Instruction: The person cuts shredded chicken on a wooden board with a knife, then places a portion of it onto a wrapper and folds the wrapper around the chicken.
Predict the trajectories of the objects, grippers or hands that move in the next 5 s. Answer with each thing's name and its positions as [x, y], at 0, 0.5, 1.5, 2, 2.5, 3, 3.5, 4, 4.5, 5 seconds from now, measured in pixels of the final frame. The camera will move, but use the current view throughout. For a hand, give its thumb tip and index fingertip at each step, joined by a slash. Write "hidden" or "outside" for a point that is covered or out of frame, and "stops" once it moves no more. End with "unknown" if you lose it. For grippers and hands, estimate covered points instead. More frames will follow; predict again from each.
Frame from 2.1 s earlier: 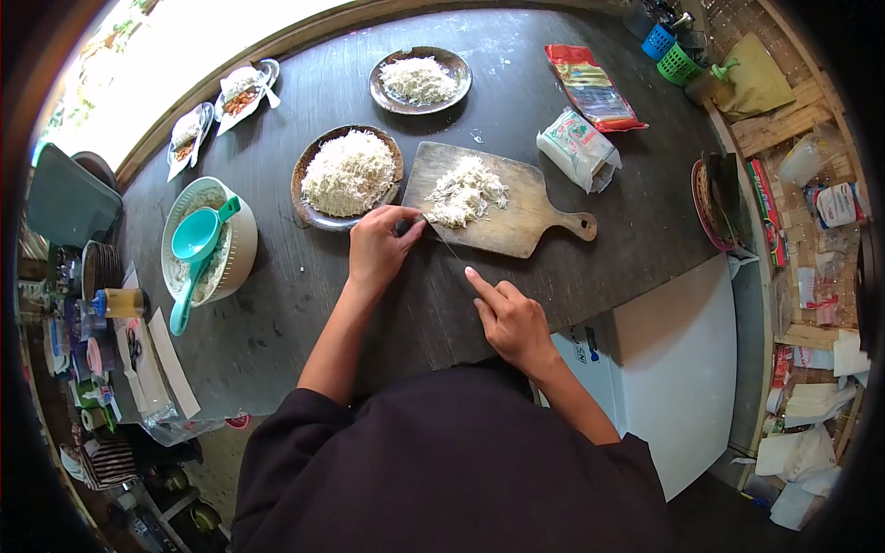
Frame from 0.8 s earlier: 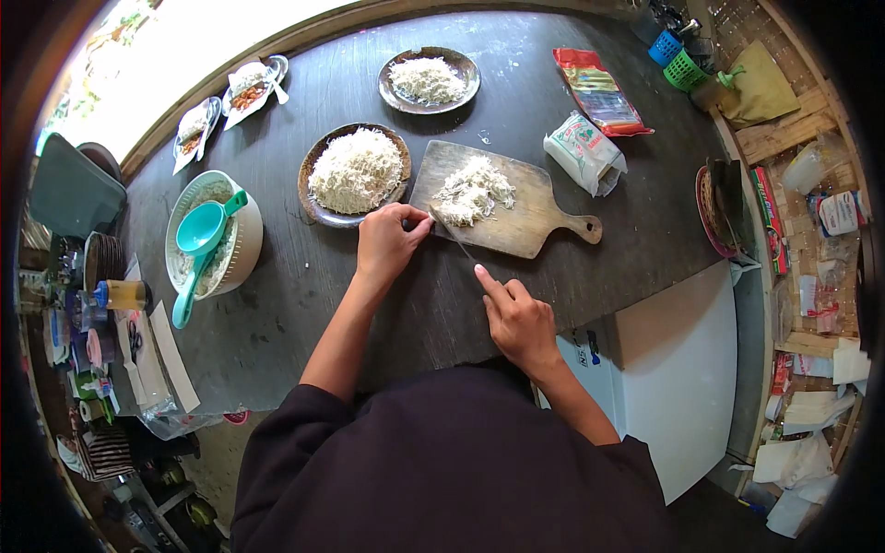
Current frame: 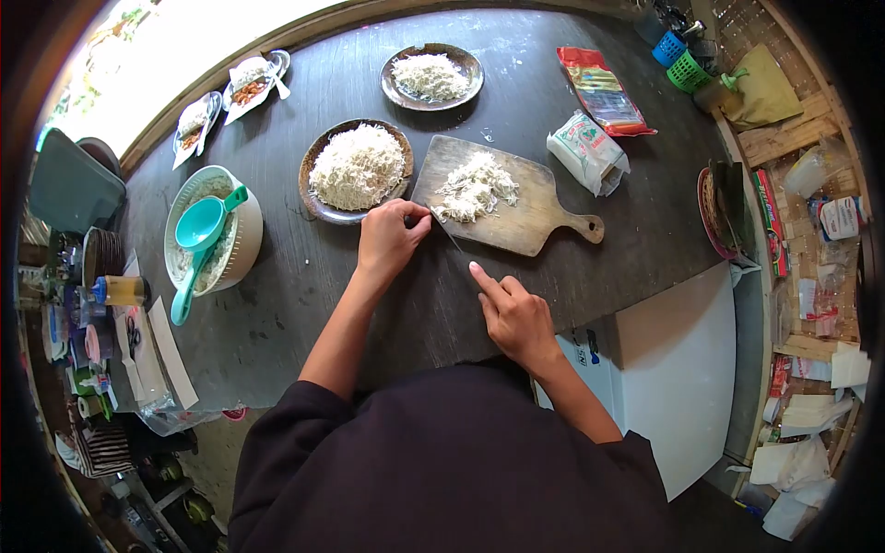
kitchen knife with wooden handle: [470, 263] [495, 249] [551, 238] [572, 240] [580, 256] stops
small pile of white shreds: [474, 188] [481, 184] [483, 184] [484, 173] [477, 181] stops
left hand: [428, 218]/[424, 211] [431, 215]/[425, 214] [487, 209]/[473, 210] [540, 198]/[528, 197] [597, 168]/[597, 159] [589, 177]/[587, 167] [588, 177]/[588, 173] [590, 179]/[583, 172] [593, 164]/[582, 162] [590, 162]/[577, 162]
right hand: [482, 298]/[473, 266] [504, 284]/[498, 249] [565, 284]/[569, 253] [591, 263]/[597, 239] [600, 187]/[600, 173] [597, 181]/[597, 170] [598, 180]/[597, 166] [597, 181]/[596, 169] [599, 171]/[605, 164] [596, 173]/[602, 169]

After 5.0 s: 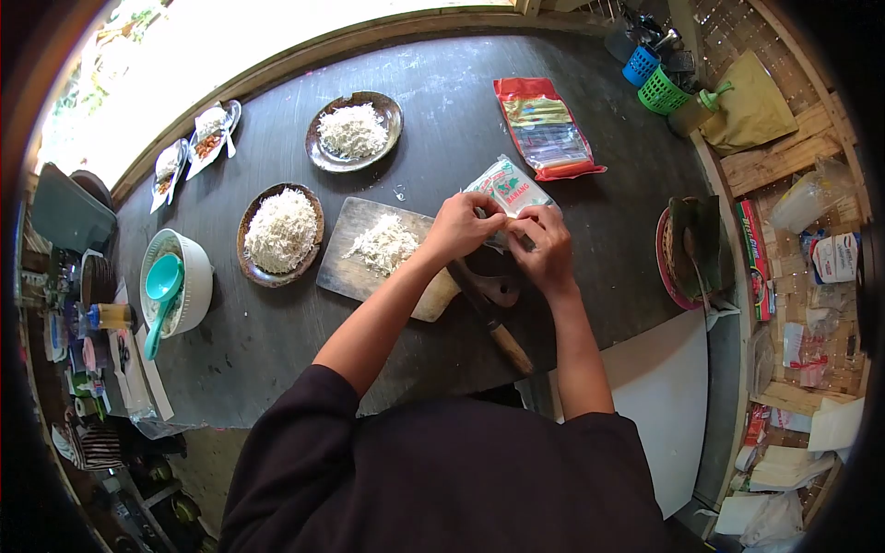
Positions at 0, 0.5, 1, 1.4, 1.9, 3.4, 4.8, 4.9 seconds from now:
thin pale dough wrapper: hidden hidden hidden [511, 218] [447, 253] [410, 306] [430, 288] [421, 302]
white square dough wrapper: hidden hidden hidden hidden [452, 223] [405, 268] [492, 211] [493, 219]
left hand: [504, 218]/[494, 217] [505, 211]/[497, 206] [503, 218]/[499, 211] [506, 206]/[503, 200] [451, 279]/[447, 252] [405, 303]/[417, 293] [389, 263]/[389, 268] [382, 270]/[384, 276]
right hand: [509, 231]/[514, 227] [521, 213]/[524, 203] [518, 218]/[524, 210] [527, 217]/[535, 206] [451, 249]/[454, 237] [412, 301]/[411, 270] [474, 244]/[472, 213] [442, 276]/[433, 253]

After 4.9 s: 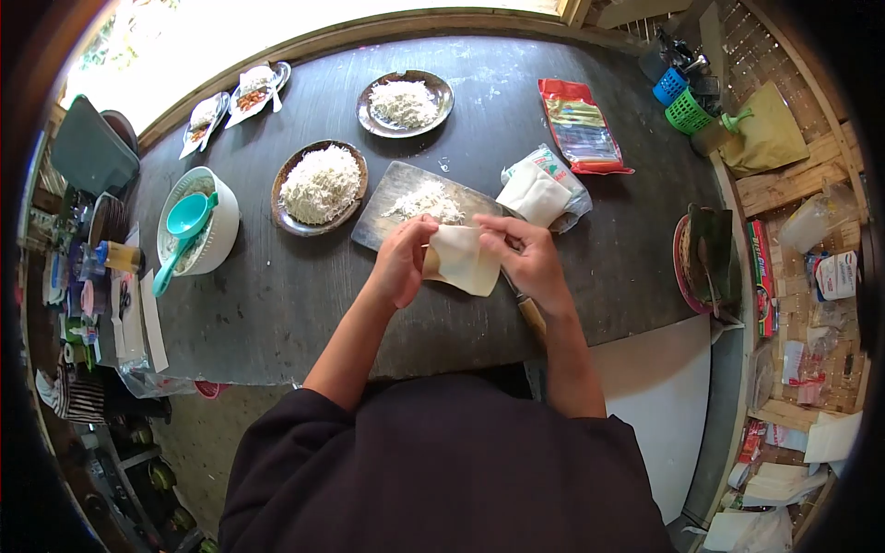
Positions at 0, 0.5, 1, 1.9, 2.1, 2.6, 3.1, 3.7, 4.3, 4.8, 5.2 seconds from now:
thin pale dough wrapper: [463, 259] [428, 277] [428, 261] [433, 271] [433, 270] [431, 268] [433, 269] [432, 270] [432, 271] [429, 264] [433, 264]
left hand: [430, 223]/[430, 229] [416, 251]/[411, 236] [411, 234]/[410, 228] [432, 242]/[422, 239] [430, 246]/[421, 241] [420, 247]/[418, 244] [411, 256]/[414, 252] [423, 252]/[416, 248] [411, 259]/[414, 258] [414, 247]/[408, 246] [421, 249]/[414, 246]
right hand: [486, 236]/[480, 214] [444, 253]/[442, 251] [442, 233]/[443, 231] [445, 248]/[445, 244] [444, 246]/[444, 241] [455, 251]/[450, 246] [454, 257]/[449, 251] [447, 252]/[446, 250] [450, 260]/[441, 253] [449, 253]/[448, 252] [445, 245]/[440, 242]

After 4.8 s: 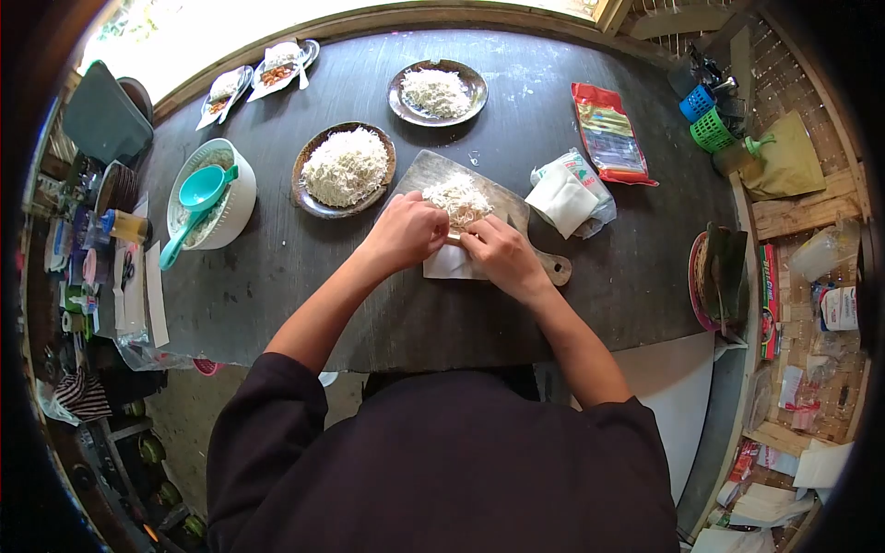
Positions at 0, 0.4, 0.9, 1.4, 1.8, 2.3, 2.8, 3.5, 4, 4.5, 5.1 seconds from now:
kitchen knife with wooden handle: [525, 251] [525, 251] [525, 251] [525, 251] [525, 251] [525, 251] [525, 251] [531, 265] [531, 275] [468, 281] [466, 282]
thin pale dough wrapper: [454, 257] [457, 258] [457, 260] [456, 257] [459, 255] [465, 256] [467, 260] [470, 268] [417, 237] [409, 237] [408, 236]
left hand: [439, 239]/[433, 237] [446, 241]/[439, 238] [443, 254]/[443, 251] [438, 248]/[431, 246] [445, 253]/[429, 253] [456, 252]/[449, 250] [460, 264]/[450, 260] [469, 272]/[471, 269] [421, 241]/[430, 232] [427, 235]/[420, 232] [423, 234]/[420, 228]
right hand: [475, 248]/[474, 247] [471, 240]/[466, 236] [479, 258]/[468, 251] [475, 246]/[477, 244] [481, 255]/[473, 247] [481, 258]/[478, 254] [482, 265]/[481, 257] [519, 296]/[523, 270] [535, 310]/[534, 282] [481, 323]/[473, 287] [481, 324]/[472, 286]

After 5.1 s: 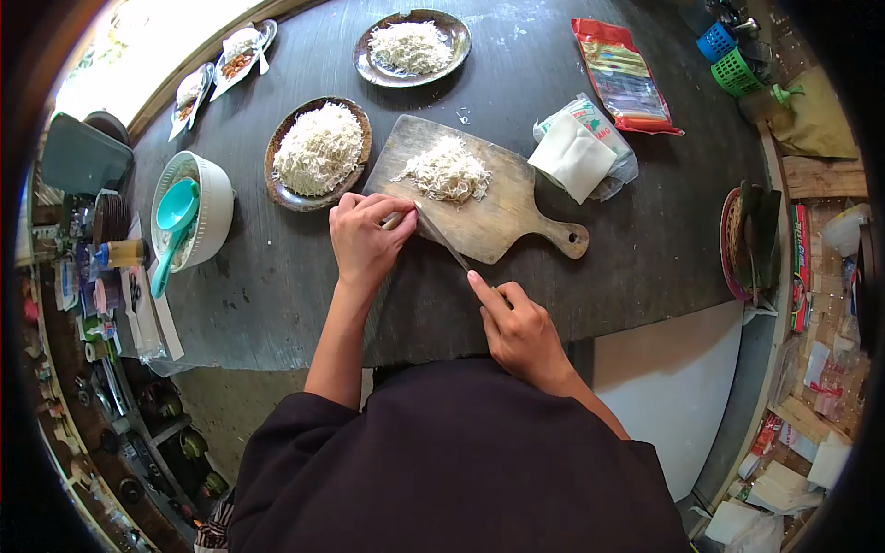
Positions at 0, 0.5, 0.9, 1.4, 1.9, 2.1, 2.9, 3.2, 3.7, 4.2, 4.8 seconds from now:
kitchen knife with wooden handle: [465, 267] [457, 255] [463, 263] [463, 258] [458, 256] [452, 249] [454, 252] [467, 261] [462, 259] [474, 261] [456, 252]
right hand: [486, 312]/[472, 271] [479, 299]/[464, 260] [485, 307]/[469, 267] [485, 301]/[470, 263] [481, 301]/[466, 261] [473, 291]/[458, 252] [476, 294]/[460, 255] [488, 304]/[473, 265] [483, 302]/[468, 264] [492, 300]/[480, 263] [477, 293]/[461, 255]

